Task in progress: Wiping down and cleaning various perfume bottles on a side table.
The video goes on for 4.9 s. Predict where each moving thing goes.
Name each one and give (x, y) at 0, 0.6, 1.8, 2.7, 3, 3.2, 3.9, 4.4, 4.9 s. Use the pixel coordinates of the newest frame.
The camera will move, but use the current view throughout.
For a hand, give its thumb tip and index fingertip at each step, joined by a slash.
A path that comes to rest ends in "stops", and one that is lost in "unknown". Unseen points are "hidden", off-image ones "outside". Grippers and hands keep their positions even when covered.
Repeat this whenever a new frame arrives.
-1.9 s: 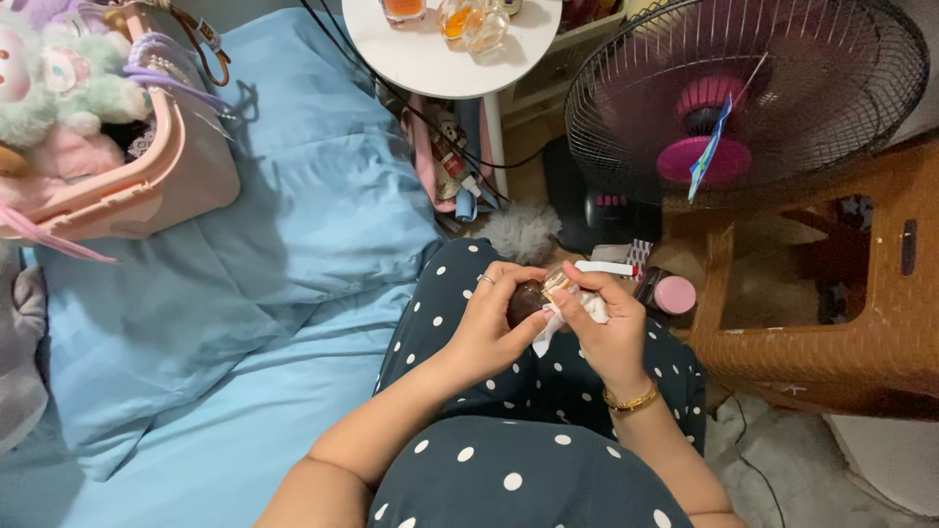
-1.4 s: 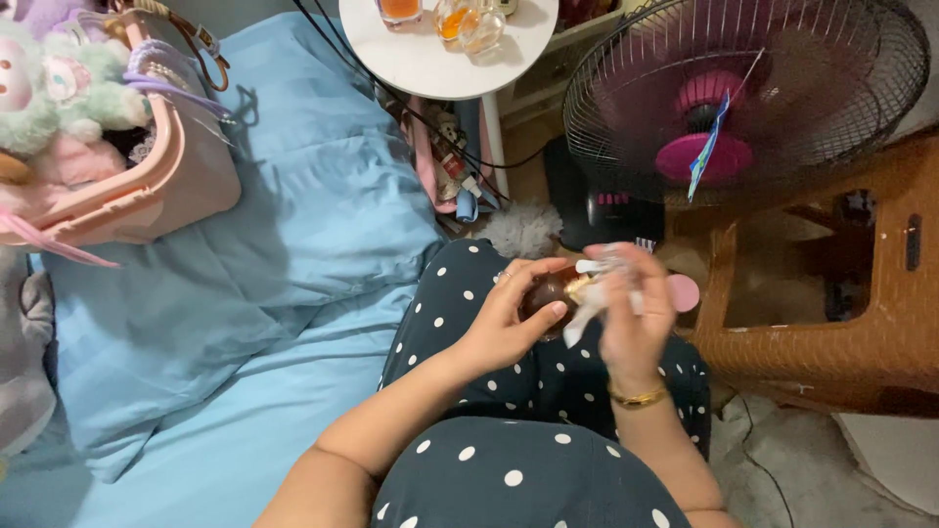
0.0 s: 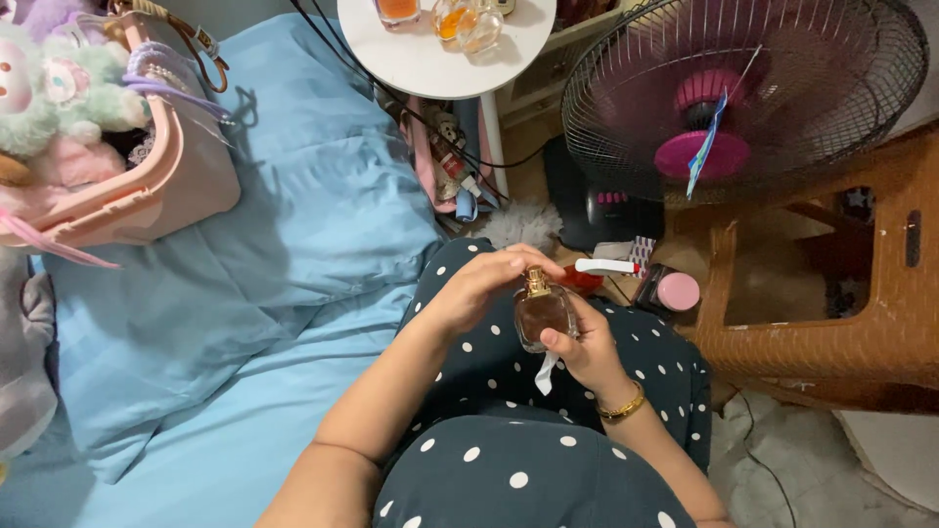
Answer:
brown glass perfume bottle: (541, 315) (543, 312) (521, 288) (508, 286) (501, 280) (484, 250) (415, 38) (413, 22) (420, 23)
clear perfume cap: hidden hidden (565, 259) (543, 271) (537, 265) (500, 216) (420, 8) outside outside
white wipe: (546, 370) (544, 368) (546, 310) (540, 326) (535, 324) (539, 286) (526, 417) (547, 381) (566, 349)
left hand: (524, 269)/(550, 275) (531, 270)/(546, 270) (539, 300)/(532, 295) (536, 293)/(519, 292) (527, 288)/(512, 286) (494, 257)/(496, 243) (425, 70)/(409, 35) (421, 59)/(400, 29) (427, 62)/(406, 29)
right hand: (545, 332)/(535, 294) (543, 330)/(537, 295) (585, 257)/(571, 240) (545, 279)/(536, 250) (538, 275)/(533, 239) (535, 281)/(539, 236) (588, 420)/(581, 399) (580, 401)/(578, 391) (602, 441)/(602, 435)

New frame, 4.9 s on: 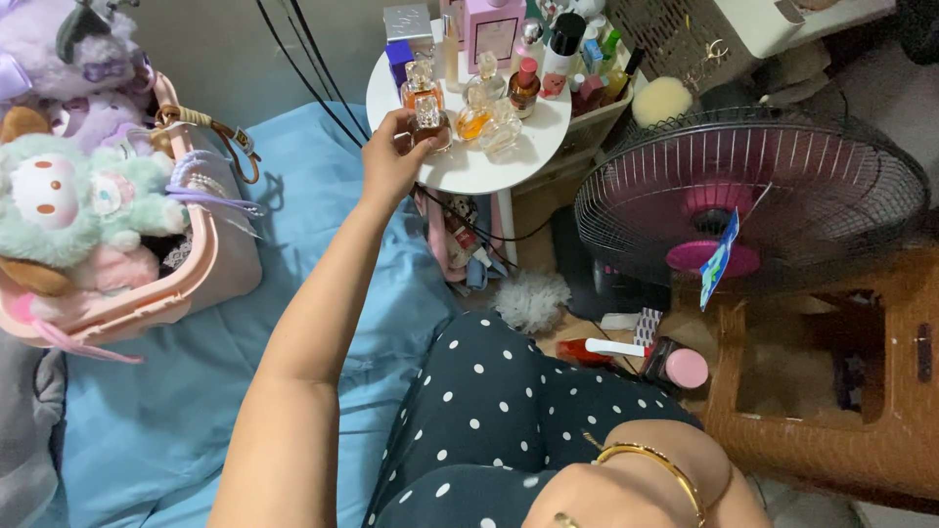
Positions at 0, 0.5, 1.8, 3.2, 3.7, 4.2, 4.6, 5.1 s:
brown glass perfume bottle: (428, 132) (419, 158) stops
clear perfume cap: (427, 111) (415, 137) stops
white wipe: (570, 467) (587, 433) (525, 351) (508, 373) (488, 383) (496, 394) (484, 384) (484, 363)
blue-purple perfume bottle: (399, 62) (399, 62) (508, 372) (508, 363) (509, 354) (516, 368) (513, 355) (517, 347)
left hand: (432, 141)/(413, 111) (395, 102)/(396, 55) (500, 345)/(513, 313) (489, 336)/(514, 334) (482, 335)/(502, 338) (496, 355)/(520, 342) (485, 337)/(522, 345) (487, 339)/(516, 330)
right hand: (605, 526)/(604, 518) (569, 432)/(586, 398) (522, 392)/(518, 375) (520, 397)/(515, 374) (497, 423)/(490, 396) (508, 427)/(501, 408) (504, 430)/(496, 404) (515, 414)/(508, 391)

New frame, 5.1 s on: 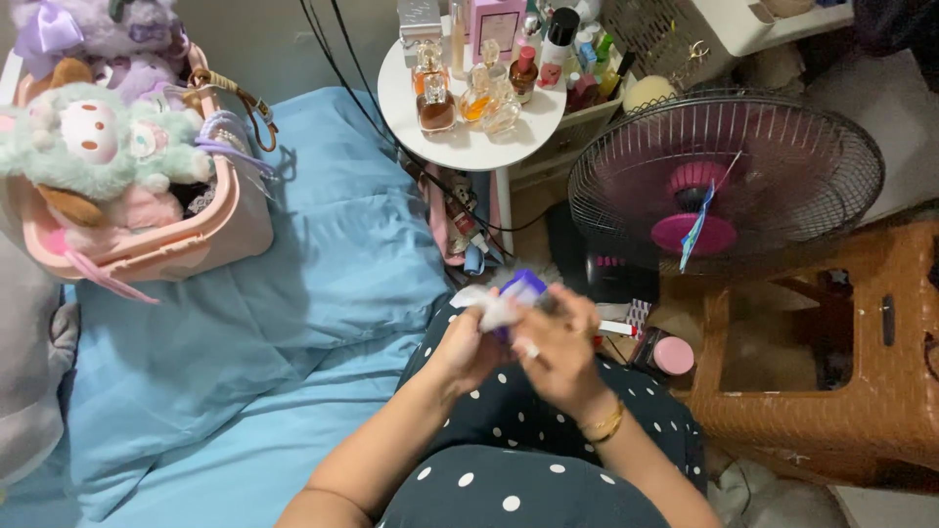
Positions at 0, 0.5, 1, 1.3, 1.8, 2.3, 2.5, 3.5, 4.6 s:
white wipe: (486, 305) (515, 275) (520, 270) (475, 331) (483, 314) (482, 337) (542, 299) (507, 301) (519, 294)
blue-purple perfume bottle: (515, 301) (508, 312) (511, 314) (517, 308) (512, 301) (522, 297) (516, 307) (509, 320) (507, 320)
left hand: (487, 300)/(514, 293) (492, 295)/(518, 313) (495, 299)/(516, 319) (489, 298)/(513, 314) (479, 289)/(515, 303) (495, 290)/(520, 316) (494, 290)/(513, 320) (497, 304)/(516, 315) (493, 304)/(511, 323)
right hand: (513, 351)/(507, 331) (531, 326)/(523, 306) (536, 321)/(526, 303) (498, 372)/(488, 357) (506, 366)/(496, 344) (517, 369)/(506, 351) (575, 357)/(554, 344) (526, 345)/(520, 321) (528, 341)/(520, 322)

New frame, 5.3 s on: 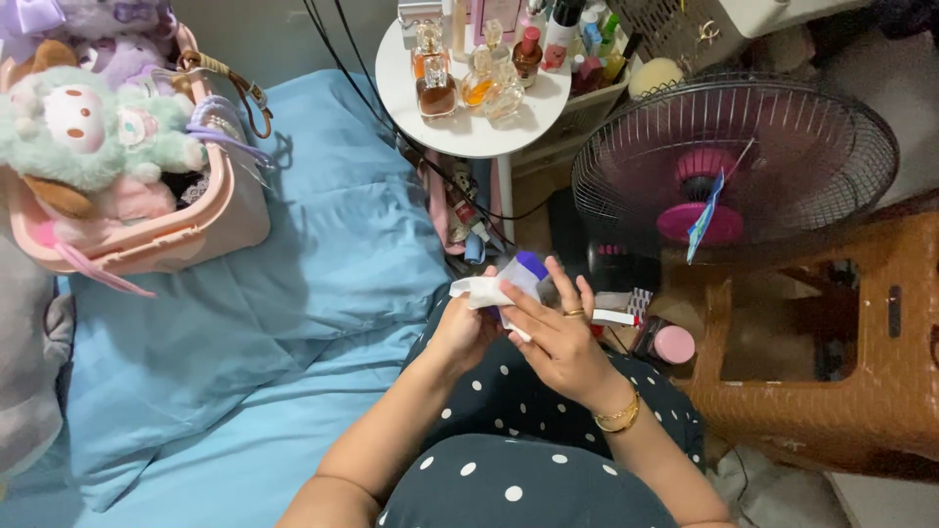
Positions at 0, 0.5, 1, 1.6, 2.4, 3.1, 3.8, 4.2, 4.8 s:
white wipe: (491, 290) (507, 267) (505, 237) (486, 230) (513, 236) (511, 247) (489, 299) (484, 298) (527, 253)
blue-purple perfume bottle: (518, 282) (512, 285) (523, 252) (483, 266) (501, 281) (506, 288) (516, 279) (512, 278) (509, 294)
left hand: (486, 274)/(507, 276) (490, 268)/(512, 280) (506, 241)/(523, 252) (468, 254)/(487, 271) (486, 264)/(504, 281) (490, 274)/(505, 293) (497, 289)/(522, 281) (493, 287)/(511, 287) (489, 280)/(509, 296)
right hand: (514, 335)/(505, 311) (532, 311)/(521, 289) (528, 286)/(518, 261) (502, 284)/(491, 263) (525, 278)/(515, 256) (531, 294)/(520, 272) (507, 340)/(495, 318) (501, 340)/(489, 318) (538, 300)/(528, 273)

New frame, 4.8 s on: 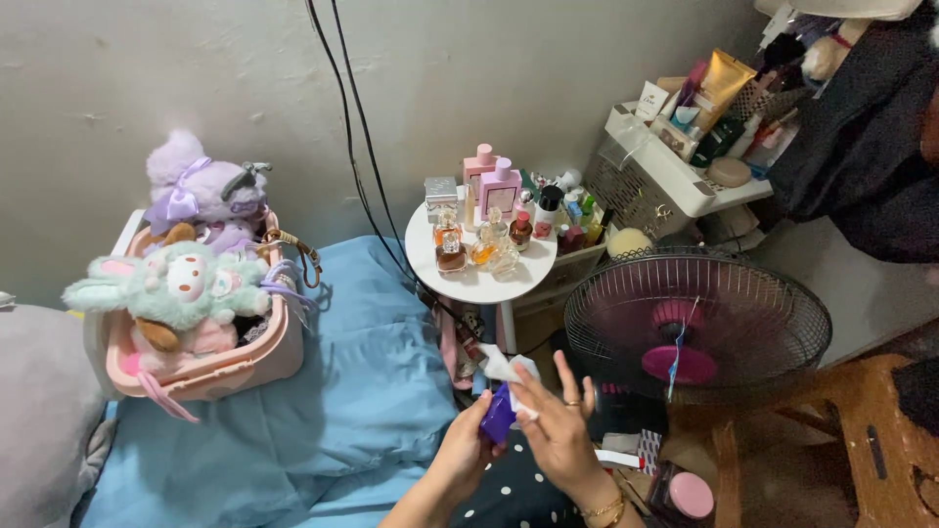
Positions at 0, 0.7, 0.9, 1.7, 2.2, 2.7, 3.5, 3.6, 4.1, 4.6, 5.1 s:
white wipe: (509, 370) (496, 386) (504, 389) (477, 422) (497, 426) (504, 415) (485, 444) (472, 469) (502, 435) (514, 455) (517, 475)
blue-purple perfume bottle: (500, 412) (493, 413) (496, 420) (494, 426) (505, 442) (502, 441) (491, 454) (504, 441) (498, 463) (501, 485) (517, 456)
left hand: (481, 398)/(501, 415) (481, 398)/(499, 411) (483, 402)/(500, 418) (472, 416)/(493, 426) (491, 424)/(509, 434) (490, 424)/(509, 436) (480, 437)/(502, 442) (476, 438)/(506, 439) (481, 457)/(502, 474) (483, 471)/(515, 476) (520, 495)/(529, 477)
right hand: (521, 413)/(512, 388) (512, 436)/(502, 411) (521, 431)/(513, 407) (496, 465)/(484, 435) (516, 476)/(505, 451) (523, 463)/(511, 433) (506, 492)/(498, 459) (491, 520)/(480, 486) (518, 500)/(506, 463) (524, 517)/(513, 472) outside/(518, 490)

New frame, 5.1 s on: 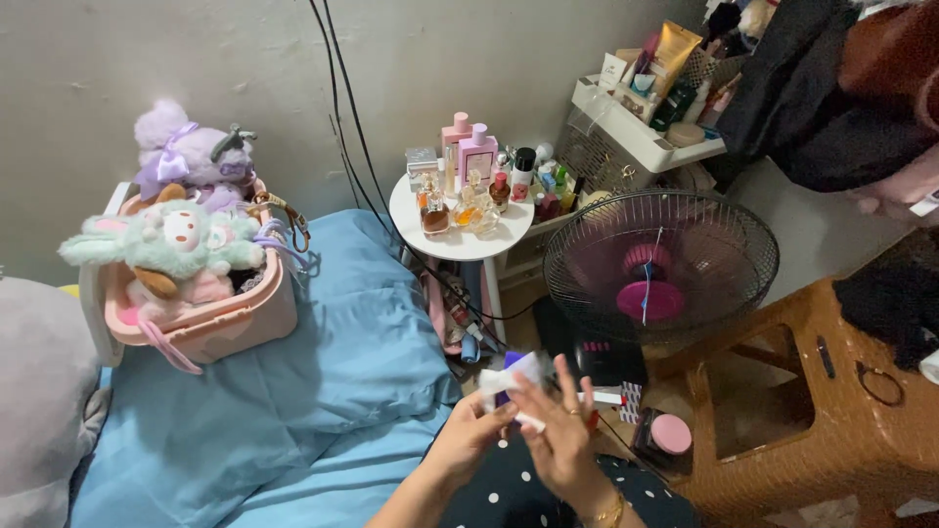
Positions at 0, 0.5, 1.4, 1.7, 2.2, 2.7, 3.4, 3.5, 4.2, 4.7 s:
white wipe: (511, 380) (519, 360) (520, 342) (488, 360) (464, 389) (470, 382) (468, 377) (468, 377) (466, 378) (464, 384)
blue-purple perfume bottle: (509, 377) (522, 407) (505, 390) (462, 335) (413, 225) (408, 181) (421, 184) (421, 183) (427, 184) (428, 191)
left hand: (513, 407)/(520, 396) (522, 434)/(524, 399) (492, 388)/(516, 387) (456, 345)/(470, 341) (421, 233)/(404, 216) (408, 188)/(401, 170) (420, 192)/(412, 180) (420, 191)/(412, 177) (419, 185)/(421, 184) (436, 163)/(406, 146)
right hand: (528, 425)/(512, 395) (556, 390)/(539, 373) (524, 387)/(519, 351) (495, 406)/(485, 376) (482, 366)/(470, 379) stops

